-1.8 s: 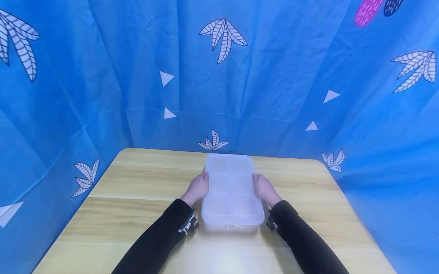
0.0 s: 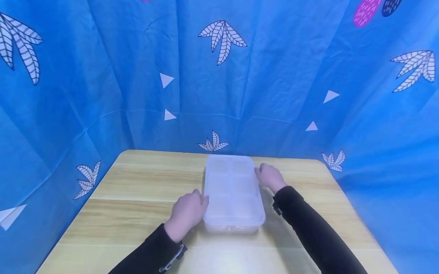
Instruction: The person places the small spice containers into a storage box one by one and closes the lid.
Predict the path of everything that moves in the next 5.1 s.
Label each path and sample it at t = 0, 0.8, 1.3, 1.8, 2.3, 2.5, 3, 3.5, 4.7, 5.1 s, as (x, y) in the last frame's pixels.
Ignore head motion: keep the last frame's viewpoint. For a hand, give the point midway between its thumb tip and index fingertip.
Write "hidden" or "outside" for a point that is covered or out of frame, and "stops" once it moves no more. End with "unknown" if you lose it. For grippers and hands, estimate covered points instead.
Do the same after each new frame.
left hand: (199, 201) (200, 217) (199, 215) (197, 208) (190, 195) (189, 190) (193, 179) (195, 172) (190, 175) (192, 189)
right hand: (253, 172) (247, 158) (246, 158) (256, 161) (267, 172) (269, 177) (274, 187) (277, 200) (273, 192) (271, 189)

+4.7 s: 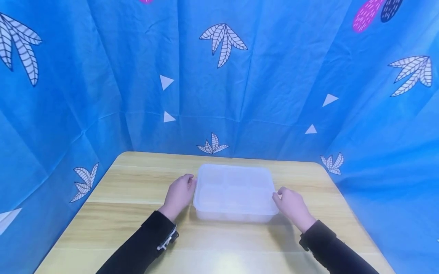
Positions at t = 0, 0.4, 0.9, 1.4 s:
left hand: (190, 178) (192, 191) stops

